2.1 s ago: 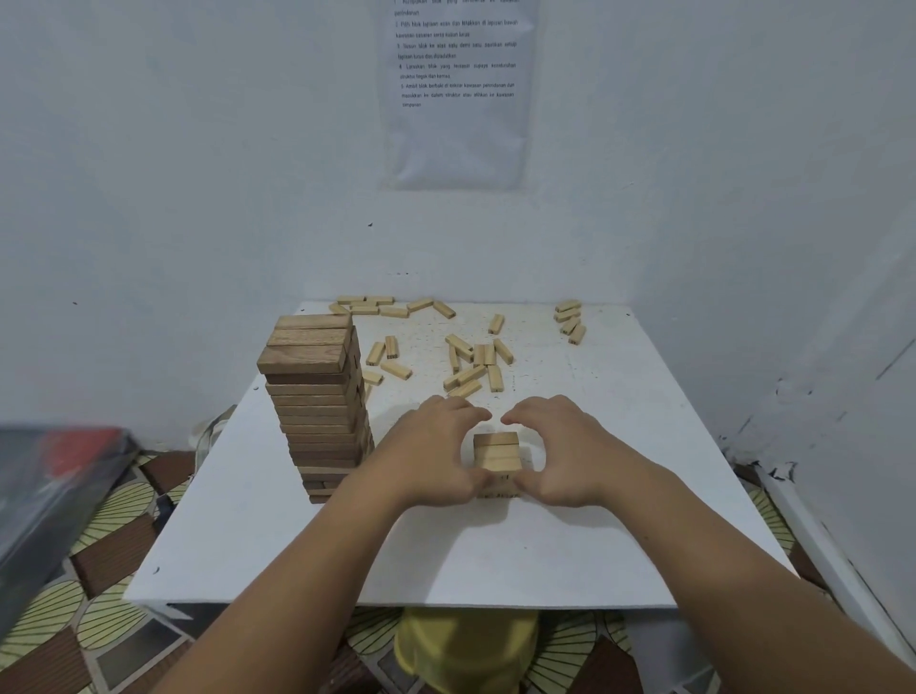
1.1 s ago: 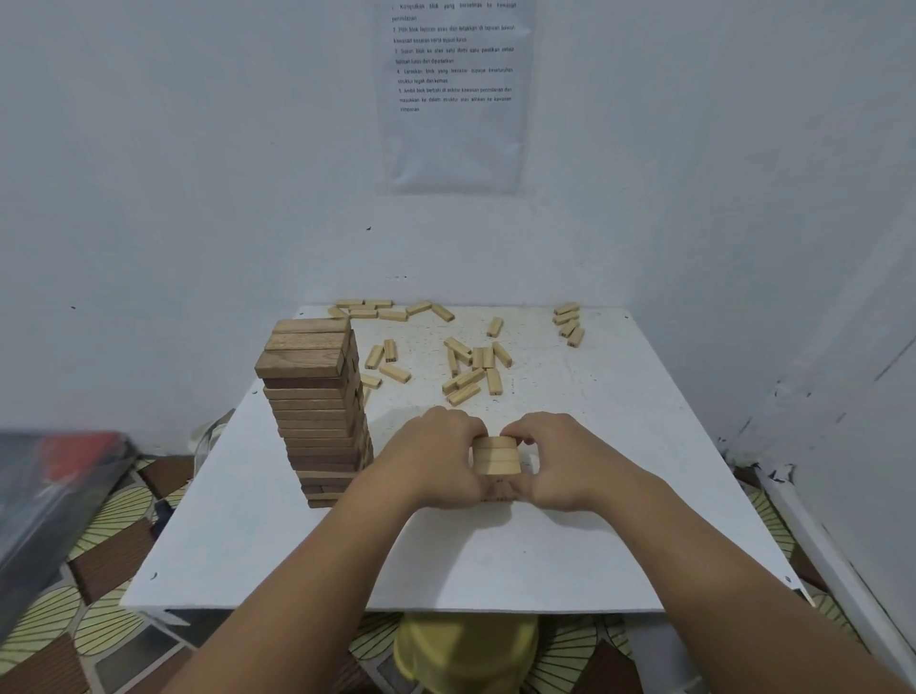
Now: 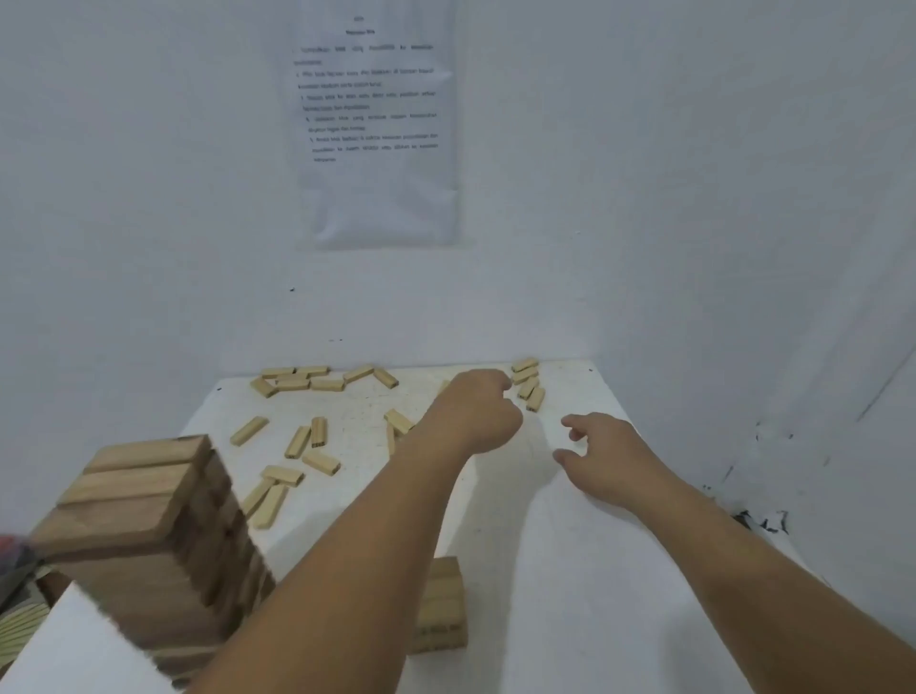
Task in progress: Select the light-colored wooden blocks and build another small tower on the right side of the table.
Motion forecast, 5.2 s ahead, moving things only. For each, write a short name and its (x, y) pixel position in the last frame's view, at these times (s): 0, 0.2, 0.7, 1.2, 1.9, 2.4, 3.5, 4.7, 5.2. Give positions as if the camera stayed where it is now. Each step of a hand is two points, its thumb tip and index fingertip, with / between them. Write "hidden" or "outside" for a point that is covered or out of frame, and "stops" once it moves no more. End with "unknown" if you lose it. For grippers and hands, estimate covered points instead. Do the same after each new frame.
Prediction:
set of three light wooden blocks: (530, 388) (537, 385) (535, 385) (561, 470) outside outside outside outside outside
left hand: (502, 406)/(511, 390) (523, 383)/(530, 375) (523, 383)/(522, 388) (548, 458)/(545, 457) outside outside outside outside outside
right hand: (556, 450)/(564, 416) (537, 413)/(545, 400) (537, 395)/(527, 391) (577, 480)/(556, 471) outside outside outside outside/(448, 680) outside/(448, 669)

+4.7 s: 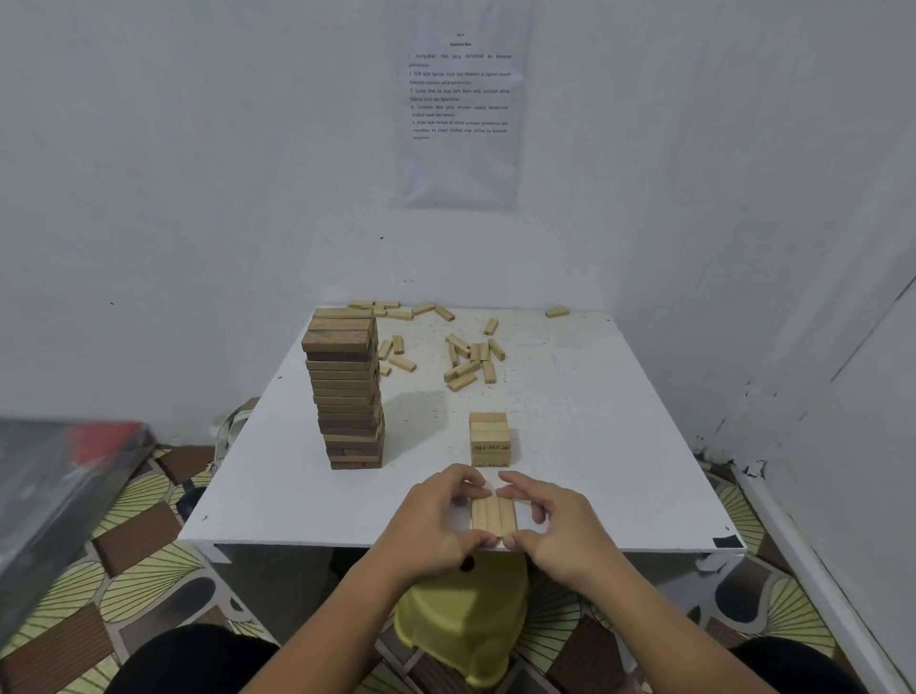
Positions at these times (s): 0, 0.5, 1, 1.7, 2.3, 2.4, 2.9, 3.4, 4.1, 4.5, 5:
set of three light wooden blocks: (494, 515) (494, 516) (494, 516) (490, 415) (490, 419) (490, 420) (489, 421) (490, 422) (490, 422) (490, 422) (491, 415)
left hand: (495, 543)/(482, 486) (495, 547)/(481, 489) (505, 546)/(483, 490) (496, 431)/(481, 391) (492, 434)/(479, 394) (492, 436)/(478, 396) (490, 440)/(485, 392) (486, 443)/(479, 386) (484, 442)/(484, 390) (453, 388)/(459, 379) (466, 388)/(493, 383)
right hand: (504, 539)/(500, 471) (500, 542)/(500, 468) (497, 534)/(495, 474) (502, 434)/(494, 381) (500, 438)/(493, 386) (501, 438)/(494, 386) (500, 439)/(493, 387) (500, 442)/(495, 384) (501, 444)/(492, 389) (513, 391)/(505, 386) (502, 394)/(488, 388)

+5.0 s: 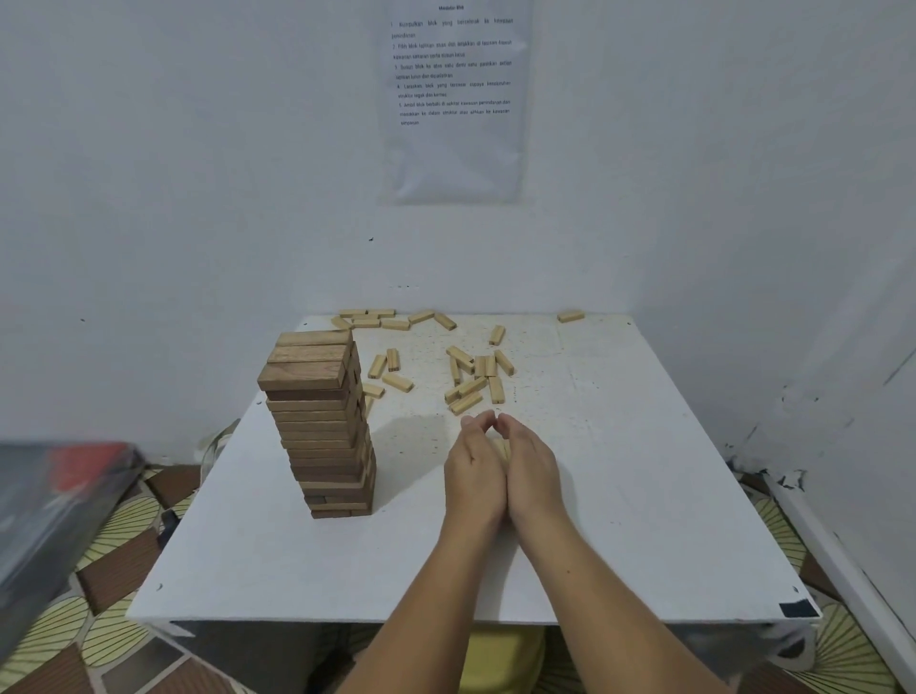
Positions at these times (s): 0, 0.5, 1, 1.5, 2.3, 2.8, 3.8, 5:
left hand: (468, 418)/(500, 410) (455, 413)/(480, 399) (450, 467)/(452, 418) (471, 501)/(459, 433) (477, 474)/(483, 425) (478, 483)/(480, 420) (465, 426)/(489, 419) (488, 360)/(483, 336)
right hand: (511, 423)/(495, 414) (517, 418)/(507, 416) (520, 423)/(508, 419) (519, 424)/(503, 424) (518, 425)/(503, 423) (515, 426)/(498, 427) (517, 422)/(498, 420) (530, 377)/(507, 357)

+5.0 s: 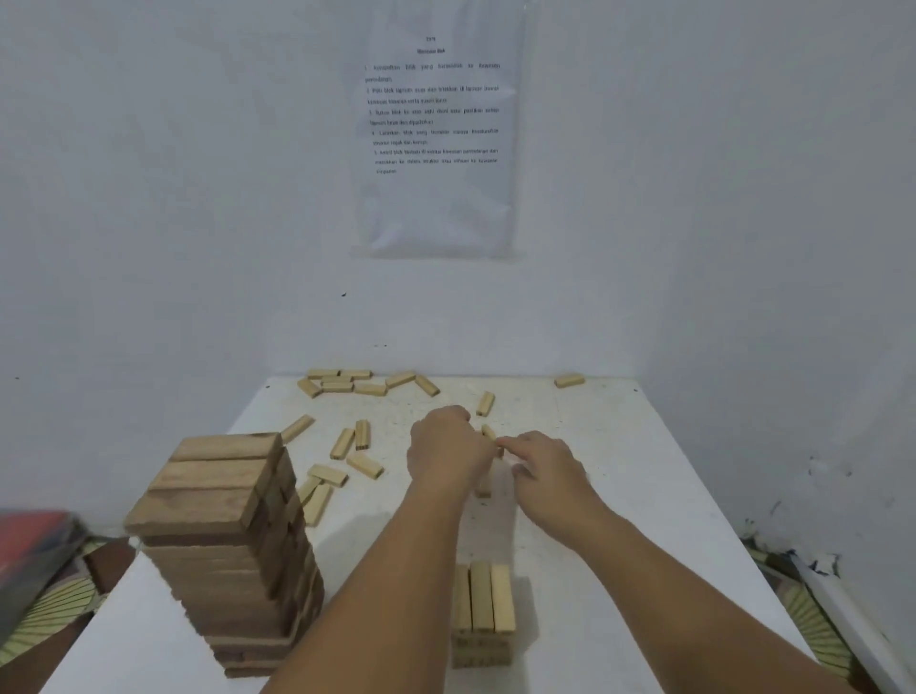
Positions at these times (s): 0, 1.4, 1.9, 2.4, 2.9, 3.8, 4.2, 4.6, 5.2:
set of three light wooden blocks: (490, 455) (529, 450) (673, 582) outside outside outside outside outside outside
left hand: (472, 443)/(468, 412) (511, 458)/(514, 444) (659, 569)/(646, 570) outside outside outside outside/(395, 684) outside outside/(415, 679)
right hand: (523, 464)/(496, 436) (530, 455)/(520, 446) (679, 591)/(654, 574) outside outside outside outside/(517, 686) outside outside

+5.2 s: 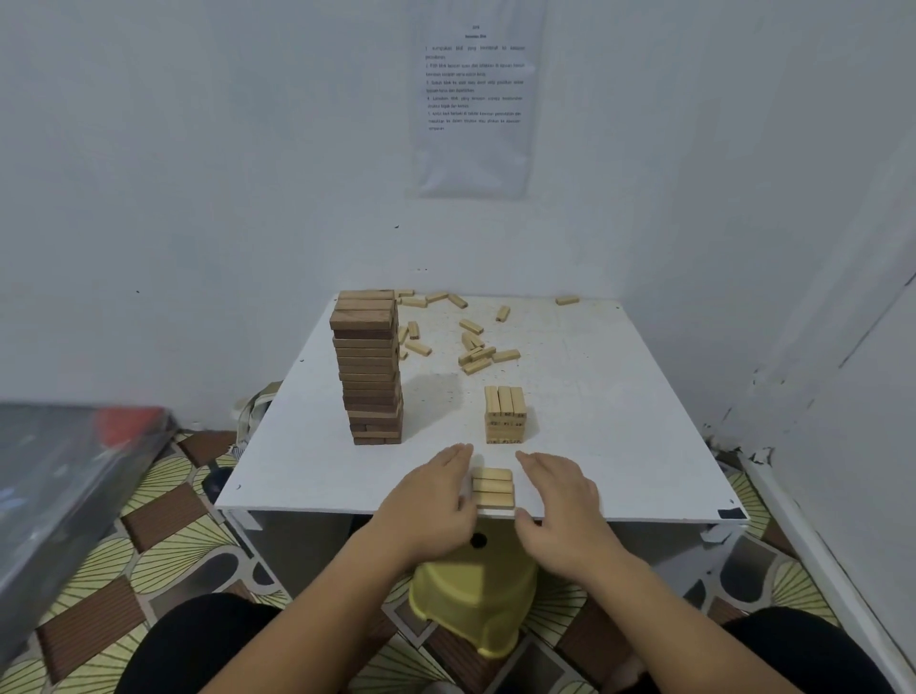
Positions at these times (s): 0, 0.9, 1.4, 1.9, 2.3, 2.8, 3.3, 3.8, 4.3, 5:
set of three light wooden blocks: (492, 488) (493, 488) (493, 491) (494, 491) (509, 441) (510, 392) stops
left hand: (473, 489)/(469, 433) (478, 510)/(468, 450) (480, 502)/(477, 492) (488, 501)/(483, 475) (511, 463)/(506, 411) (506, 409)/(502, 369) (501, 410)/(497, 373) (487, 389)/(479, 355) (494, 396)/(480, 371) (489, 410)/(480, 380)
right hand: (514, 507)/(519, 447) (505, 533)/(522, 454) (504, 509)/(495, 476) (502, 507)/(494, 480) (525, 465)/(515, 433) (525, 410)/(513, 387) (520, 410)/(508, 388) (532, 393)/(533, 353) (507, 422)/(526, 375) (521, 427)/(522, 381)

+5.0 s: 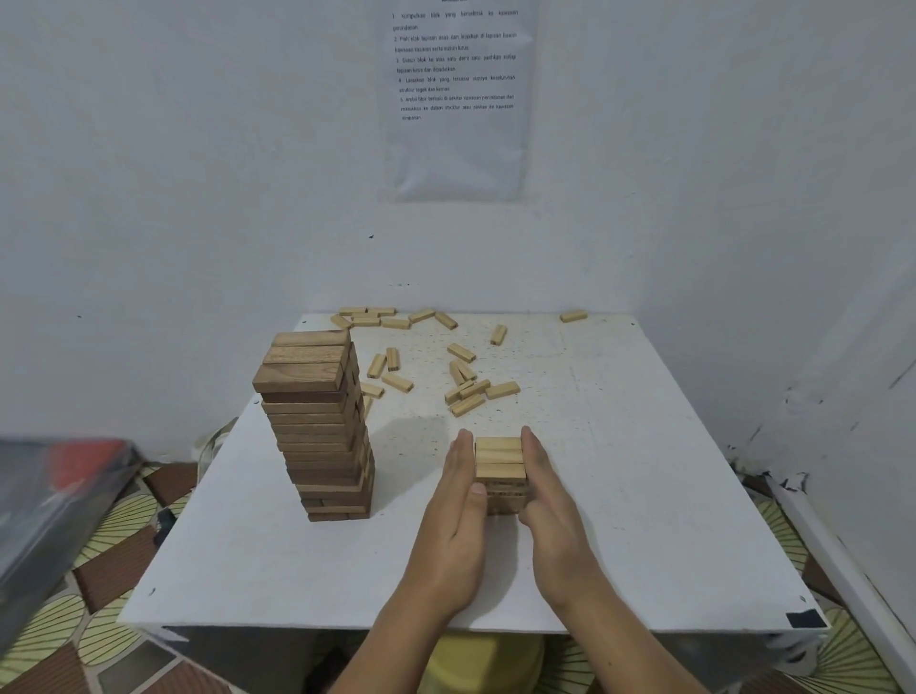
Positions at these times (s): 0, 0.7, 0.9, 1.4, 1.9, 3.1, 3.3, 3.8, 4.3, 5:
light wooden block: (474, 388) (474, 388) (474, 388) (473, 389) (473, 389) (447, 499) (454, 548) (471, 566) (470, 567) (472, 577)
light wooden block: (502, 389) (502, 389) (502, 389) (502, 389) (494, 391) (599, 483) (577, 544) (499, 580) stops
light wooden block: hidden hidden hidden hidden hidden hidden hidden hidden (543, 573) (516, 590)
left hand: (479, 481)/(468, 435) (480, 475)/(469, 434) (480, 475)/(467, 435) (461, 401)/(489, 377) (454, 395)/(467, 382) (446, 530)/(451, 494) (448, 589)/(454, 550) (476, 603)/(478, 569) (475, 600)/(475, 561) (470, 610)/(473, 566)
right hand: (522, 501)/(522, 434) (519, 475)/(521, 434) (519, 477)/(520, 435) (578, 422)/(571, 391) (526, 404)/(485, 373) (608, 497)/(607, 479) (599, 554)/(586, 536) (528, 568)/(516, 556) (573, 568)/(534, 567) (507, 608)/(502, 570)

